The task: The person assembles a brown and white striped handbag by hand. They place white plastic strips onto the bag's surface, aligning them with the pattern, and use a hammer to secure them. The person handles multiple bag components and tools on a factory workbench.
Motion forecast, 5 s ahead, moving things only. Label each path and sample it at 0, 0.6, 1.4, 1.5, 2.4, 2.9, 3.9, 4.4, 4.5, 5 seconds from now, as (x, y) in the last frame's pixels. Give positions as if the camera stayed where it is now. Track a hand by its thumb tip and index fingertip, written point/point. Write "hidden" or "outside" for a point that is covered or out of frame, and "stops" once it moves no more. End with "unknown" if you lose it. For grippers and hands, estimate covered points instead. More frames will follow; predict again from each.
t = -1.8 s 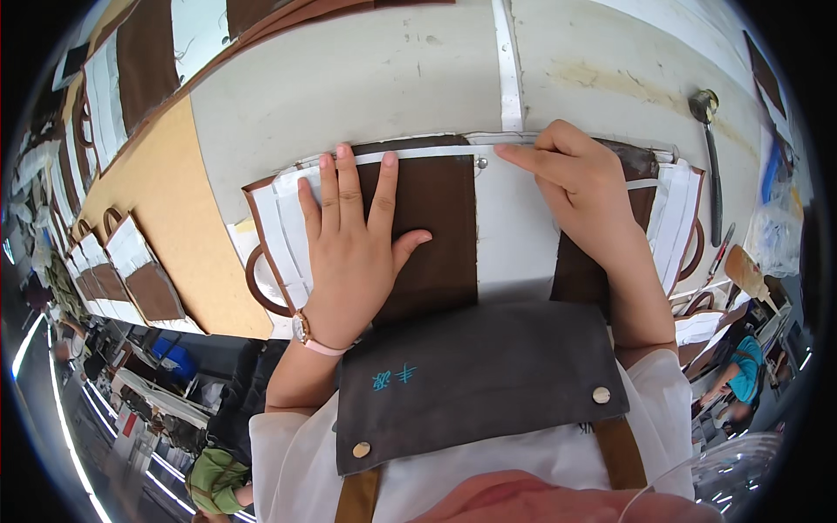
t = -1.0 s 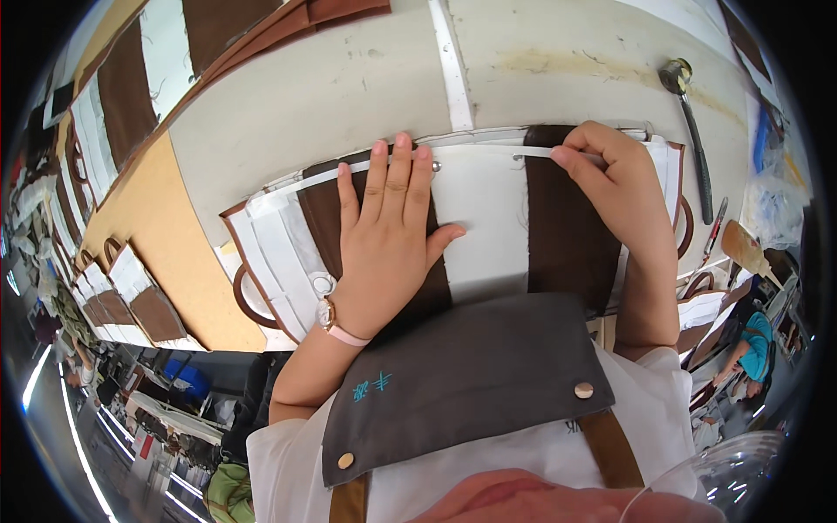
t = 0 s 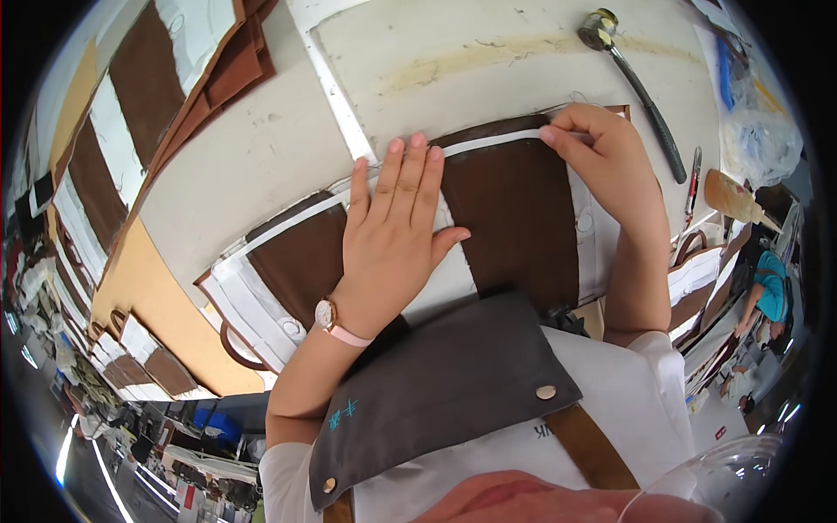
thin white plastic strip: (390, 166) (385, 173) (385, 168) (389, 167) (380, 174) (382, 170) (379, 170) (398, 161) (395, 159) (352, 185)
left hand: (460, 232)/(434, 149) (464, 228)/(446, 150) (514, 204)/(508, 126) (514, 204)/(508, 126) (531, 195)/(546, 140) (528, 193)/(545, 133) (531, 188)/(549, 130) (491, 228)/(496, 161) (420, 257)/(407, 199) (300, 293)/(251, 258)
right hand: (543, 135)/(559, 140) (532, 121)/(558, 130) (550, 148)/(566, 146) (558, 161)/(570, 154) (571, 116)/(586, 116) (591, 122)/(599, 123) (582, 159)/(575, 120) (623, 147)/(609, 115) (614, 127)/(601, 98) (261, 239)/(259, 228)

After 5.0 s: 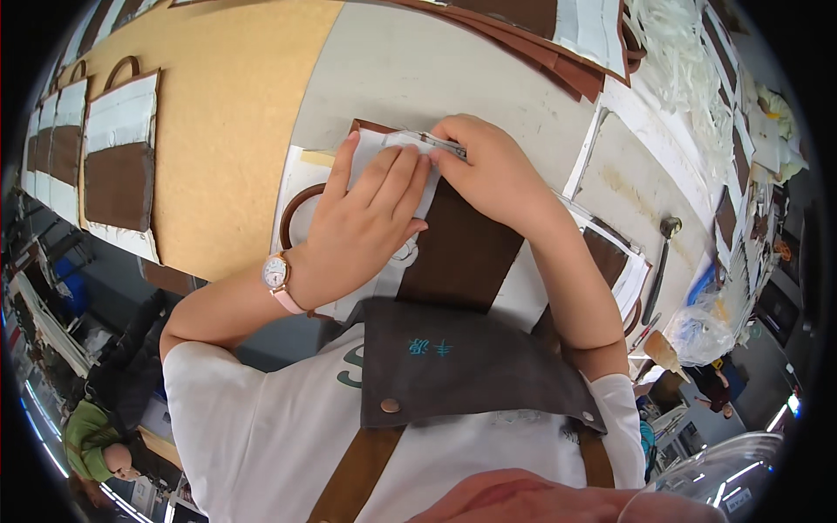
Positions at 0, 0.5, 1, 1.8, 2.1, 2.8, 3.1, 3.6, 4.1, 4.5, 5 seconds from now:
left hand: (410, 226)/(422, 162) (403, 223)/(414, 155) (389, 203)/(399, 157) (382, 204)/(390, 167) (371, 183)/(379, 155) (372, 179)/(390, 150) (388, 204)/(413, 151) (389, 196)/(409, 145) (382, 186)/(395, 139) (400, 194)/(427, 152) (395, 189)/(413, 148)
right hand: (439, 158)/(441, 148) (430, 151)/(425, 138) (409, 156)/(400, 142) (404, 146)/(402, 134) (424, 159)/(406, 136) (419, 160)/(417, 141) (429, 146)/(434, 143) (437, 170)/(425, 150) (450, 152)/(457, 150) (447, 153)/(447, 149) (447, 178)/(433, 151)

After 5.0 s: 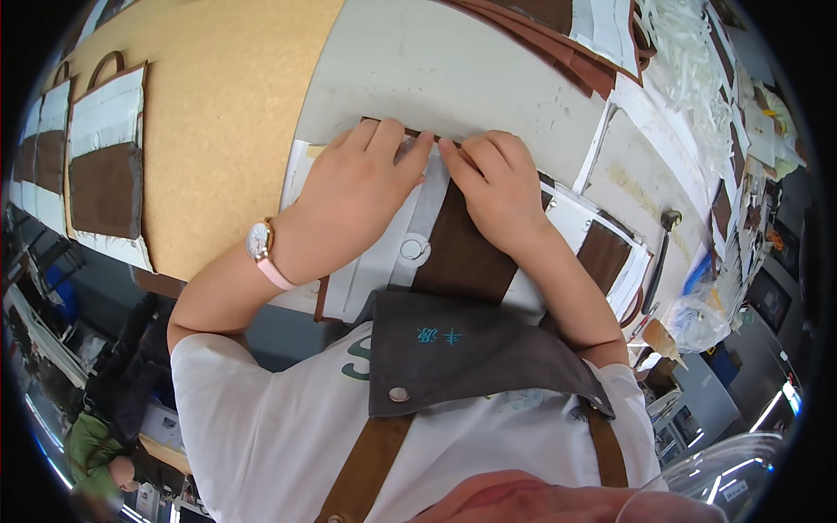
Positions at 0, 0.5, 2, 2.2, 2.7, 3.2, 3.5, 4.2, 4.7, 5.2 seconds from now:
left hand: (404, 184)/(424, 141) (416, 189)/(453, 157) (449, 207)/(476, 164) (451, 204)/(477, 167) (452, 202)/(474, 162) (451, 201)/(471, 158) (448, 201)/(480, 164) (454, 197)/(484, 159) (469, 209)/(502, 176) (473, 208)/(501, 171)
right hand: (458, 173)/(445, 144) (477, 158)/(479, 147) (503, 182)/(504, 168) (501, 185)/(504, 168) (502, 183)/(506, 169) (499, 188)/(500, 176) (511, 196)/(511, 176) (519, 193)/(524, 176) (516, 182)/(523, 172) (514, 186)/(521, 176)

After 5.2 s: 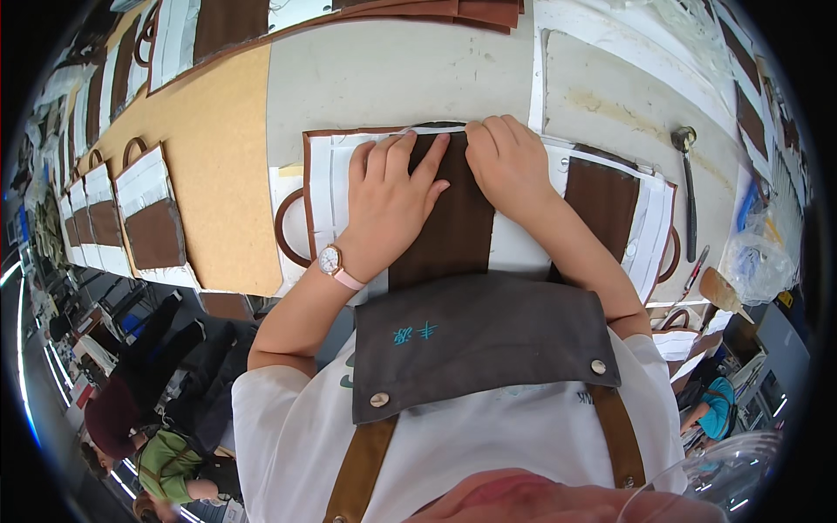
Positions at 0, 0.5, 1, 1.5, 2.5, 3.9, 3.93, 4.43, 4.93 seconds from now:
left hand: (440, 181)/(447, 138) (435, 181)/(433, 137) (435, 181)/(445, 138) (440, 181)/(447, 136) (438, 179)/(441, 132) (419, 168)/(414, 129) (416, 169)/(411, 130) (432, 179)/(432, 138) (445, 176)/(448, 133)
right hand: (475, 149)/(473, 136) (485, 150)/(483, 143) (474, 142)/(478, 142) (495, 153)/(488, 135) (473, 139)/(465, 123) (452, 160)/(446, 149) (452, 159)/(447, 148) (463, 144)/(450, 130) (485, 159)/(474, 148)

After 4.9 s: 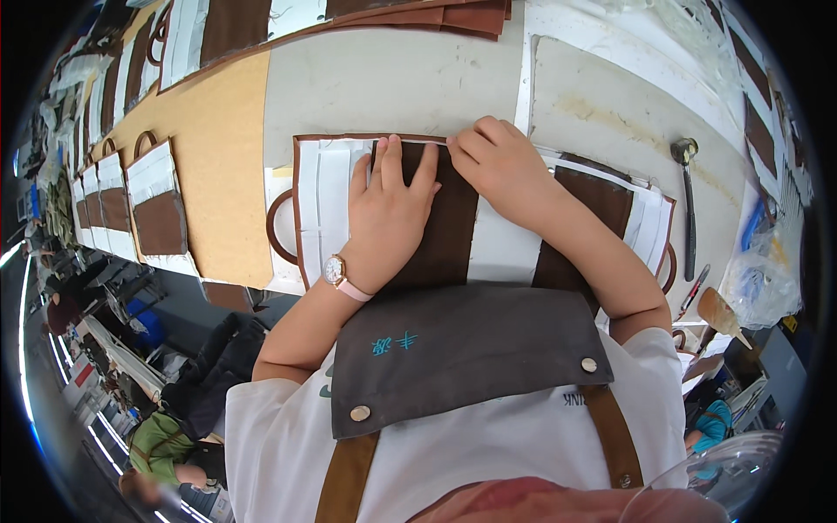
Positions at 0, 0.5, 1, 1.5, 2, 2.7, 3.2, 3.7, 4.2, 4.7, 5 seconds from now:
thin white plastic strip: (523, 153) (522, 153) (521, 152) (517, 150) (519, 143) (522, 144) (524, 151) (549, 154) (613, 172) (568, 152) (568, 150)
left hand: (432, 182)/(435, 140) (401, 174)/(389, 129) (461, 192)/(461, 149) (459, 178)/(459, 138) (426, 169)/(398, 129) (457, 164)/(467, 131) (485, 189)/(481, 146) (499, 184)/(486, 139) (489, 167)/(490, 133) (270, 206)/(259, 198) (253, 199)/(250, 198)
right hand: (473, 167)/(462, 155) (456, 163)/(436, 141) (486, 148)/(479, 141) (483, 177)/(473, 152) (474, 154)/(461, 144) (495, 161)/(483, 148) (526, 159)/(516, 150) (556, 165)/(537, 149) (554, 169)/(549, 160) (562, 152)/(553, 143) (567, 153)/(564, 134)

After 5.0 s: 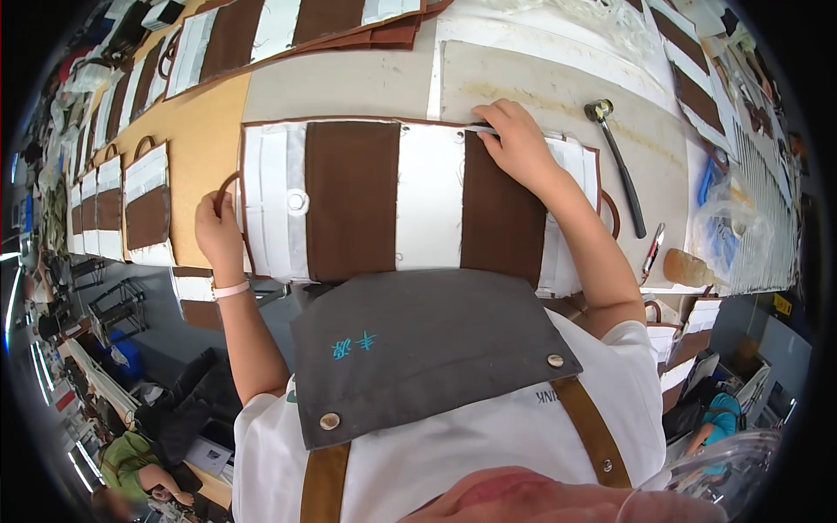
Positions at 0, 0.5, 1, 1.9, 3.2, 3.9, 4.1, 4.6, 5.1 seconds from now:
brown and white striped handbag panel: (429, 196) (401, 193) stops
thin white plastic strip: (484, 129) (459, 125) (459, 124) (466, 128) (466, 128) (469, 129) (470, 128) (457, 127) hidden
left hand: (225, 194)/(223, 195) (227, 172)/(216, 157) (452, 148)/(463, 135) (445, 160)/(456, 131) (447, 159)/(460, 130) (448, 158)/(466, 131) (449, 158)/(466, 131) (447, 158)/(463, 131) (442, 151)/(450, 124)
right hand: (484, 132)/(478, 116) (482, 134)/(482, 125) (482, 139)/(479, 130) (489, 140)/(491, 136) (499, 146)/(498, 138) (499, 144)/(497, 137) (499, 131)/(495, 121) (471, 128)/(463, 122) (466, 151)/(464, 142)

